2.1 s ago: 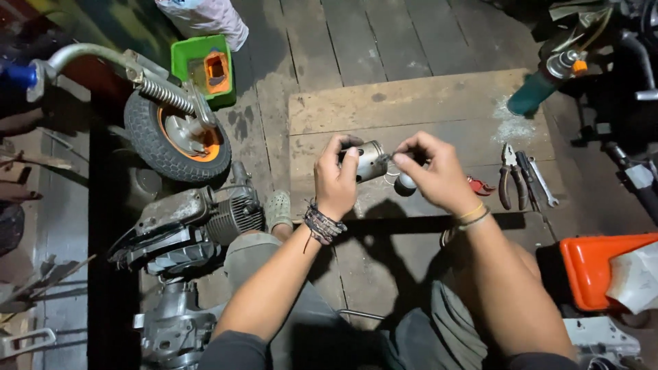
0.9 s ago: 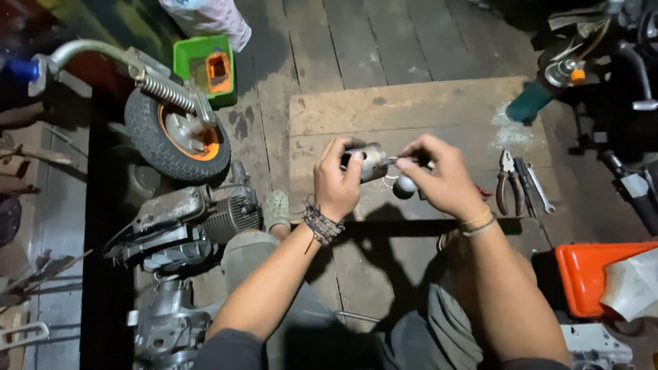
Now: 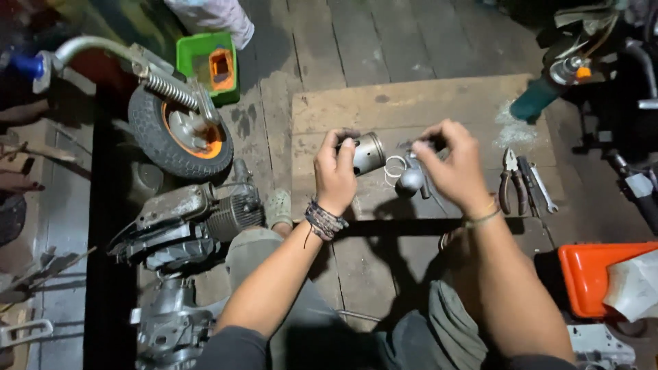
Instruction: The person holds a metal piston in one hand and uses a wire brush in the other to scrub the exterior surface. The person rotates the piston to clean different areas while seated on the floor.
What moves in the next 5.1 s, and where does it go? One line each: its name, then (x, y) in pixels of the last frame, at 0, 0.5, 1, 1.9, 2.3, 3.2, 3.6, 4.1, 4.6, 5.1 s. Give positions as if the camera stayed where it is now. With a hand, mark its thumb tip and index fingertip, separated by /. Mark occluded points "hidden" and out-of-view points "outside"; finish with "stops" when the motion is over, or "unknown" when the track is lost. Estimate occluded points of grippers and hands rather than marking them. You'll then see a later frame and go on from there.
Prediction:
small wire brush: (413, 144) (393, 156) (410, 145) (409, 145) (408, 151) (410, 145) (398, 156) (412, 142) (401, 151) (417, 138)
right hand: (413, 144)/(421, 139) (396, 156)/(401, 149) (411, 146)/(416, 139) (410, 147)/(416, 141) (408, 149)/(414, 145) (412, 142)/(417, 144) (400, 154)/(407, 152) (417, 139)/(423, 139) (404, 148)/(409, 147) (423, 133)/(431, 134)

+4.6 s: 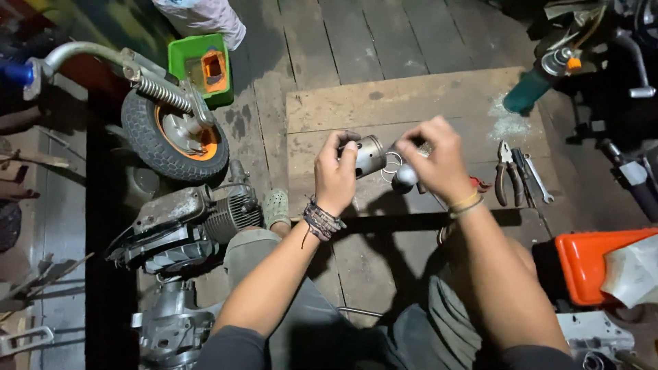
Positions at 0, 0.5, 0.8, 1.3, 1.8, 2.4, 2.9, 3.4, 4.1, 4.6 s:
small wire brush: (396, 146) (411, 132) (402, 135) (399, 138) (391, 146) (389, 150) (400, 141) (411, 134) (410, 126) (386, 152)
left hand: (351, 143)/(358, 138) (348, 142)/(357, 135) (345, 142)/(356, 137) (341, 138)/(353, 135) (350, 142)/(360, 139) (344, 139)/(354, 135) (342, 146)/(352, 146) (336, 139)/(348, 138) (351, 143)/(361, 147) (339, 140)/(347, 144)
right hand: (399, 142)/(404, 141) (417, 128)/(425, 128) (405, 132)/(412, 130) (402, 135)/(409, 134) (393, 143)/(401, 141) (390, 147)/(397, 147) (402, 139)/(409, 139) (416, 130)/(425, 131) (413, 125)/(421, 126) (389, 147)/(398, 149)

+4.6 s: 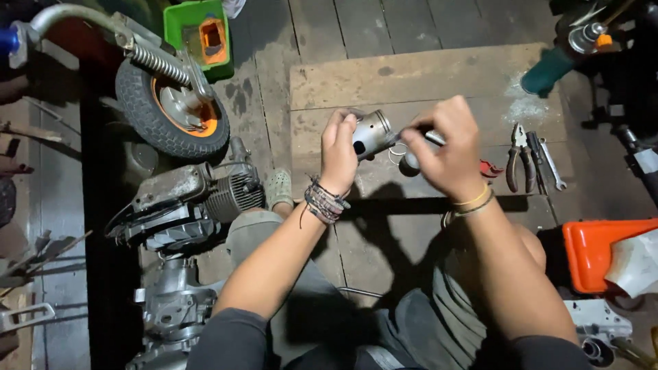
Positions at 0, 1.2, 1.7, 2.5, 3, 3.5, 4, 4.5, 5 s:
silver metal piston: (370, 135) (379, 140) (376, 136) (369, 133) (369, 137) (373, 142) (372, 138) (378, 140) (384, 146)
small wire brush: (400, 135) (426, 119) (406, 129) (422, 110) (425, 107) (396, 140) (431, 112) (409, 127) (419, 124)
left hand: (349, 120)/(357, 125) (364, 122)/(373, 118) (358, 121)/(365, 116) (345, 120)/(352, 125) (344, 122)/(350, 121) (357, 123)/(365, 128) (353, 120)/(365, 119) (361, 124)/(370, 118) (374, 129)/(379, 124)
right hand: (403, 129)/(413, 131) (431, 113)/(438, 114) (410, 125)/(415, 124) (425, 108)/(436, 110) (428, 103)/(440, 103) (396, 135)/(409, 135) (435, 109)/(443, 109) (413, 122)/(421, 121) (422, 117)/(430, 119)

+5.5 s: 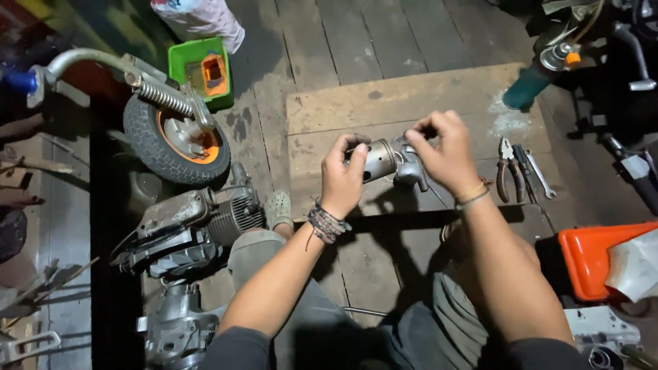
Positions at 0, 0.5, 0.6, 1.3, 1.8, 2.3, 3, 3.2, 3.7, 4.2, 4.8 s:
small wire brush: (405, 137) (416, 129) (398, 144) (413, 134) (397, 148) (411, 128) (393, 150) (410, 135) (401, 145) (409, 140) (410, 138)
right hand: (408, 133)/(416, 133) (414, 122)/(418, 117) (402, 137)/(406, 133) (417, 127)/(425, 125) (399, 141)/(407, 140) (414, 123)/(419, 122) (396, 144)/(401, 139) (413, 129)/(419, 126) (402, 140)/(407, 136) (409, 134)/(413, 130) (412, 133)/(415, 131)

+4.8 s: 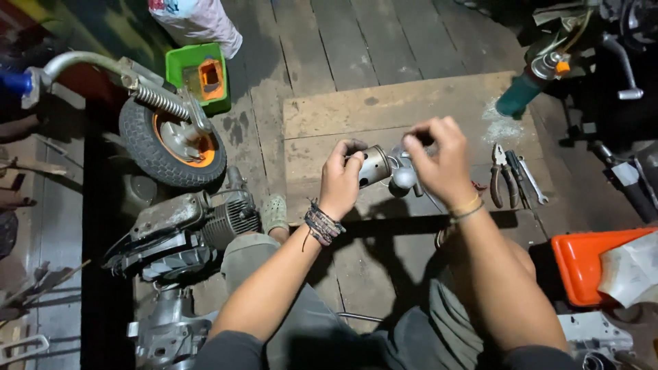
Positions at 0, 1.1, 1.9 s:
right hand: (406, 138)/(410, 136) (416, 127)/(420, 126) (418, 130)/(420, 130)

